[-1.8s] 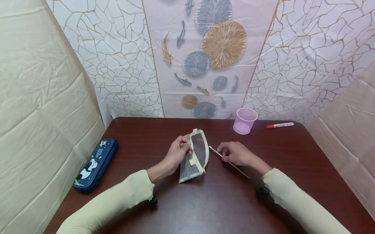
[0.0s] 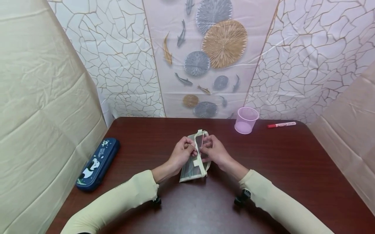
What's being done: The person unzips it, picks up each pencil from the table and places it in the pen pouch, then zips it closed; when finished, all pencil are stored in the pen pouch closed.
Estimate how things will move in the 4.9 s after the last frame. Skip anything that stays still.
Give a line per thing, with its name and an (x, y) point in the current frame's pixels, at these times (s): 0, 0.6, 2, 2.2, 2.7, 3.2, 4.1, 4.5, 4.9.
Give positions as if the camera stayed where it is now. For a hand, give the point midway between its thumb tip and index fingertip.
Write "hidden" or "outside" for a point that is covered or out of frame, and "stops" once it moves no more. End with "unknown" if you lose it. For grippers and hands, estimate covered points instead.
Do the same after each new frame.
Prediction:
left hand: (198, 144) (197, 145) (197, 143) (198, 145) (201, 163) (204, 174) (201, 171) (202, 172) (199, 169)
right hand: (205, 144) (211, 140) (214, 167) (213, 169) (210, 171) (207, 175) (205, 174) (208, 171) (212, 163)

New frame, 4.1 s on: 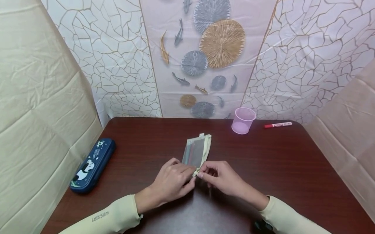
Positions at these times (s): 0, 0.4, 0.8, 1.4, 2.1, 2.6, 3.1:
mesh pen pouch with cream zipper: (195, 156) (196, 157) (198, 157) (201, 157) (204, 162) (205, 160) (205, 150)
left hand: (199, 172) (199, 173) (197, 171) (194, 170) (193, 176) (194, 174) (185, 161)
right hand: (203, 175) (206, 172) (210, 164) (216, 157) (233, 149) (237, 148) (240, 150)

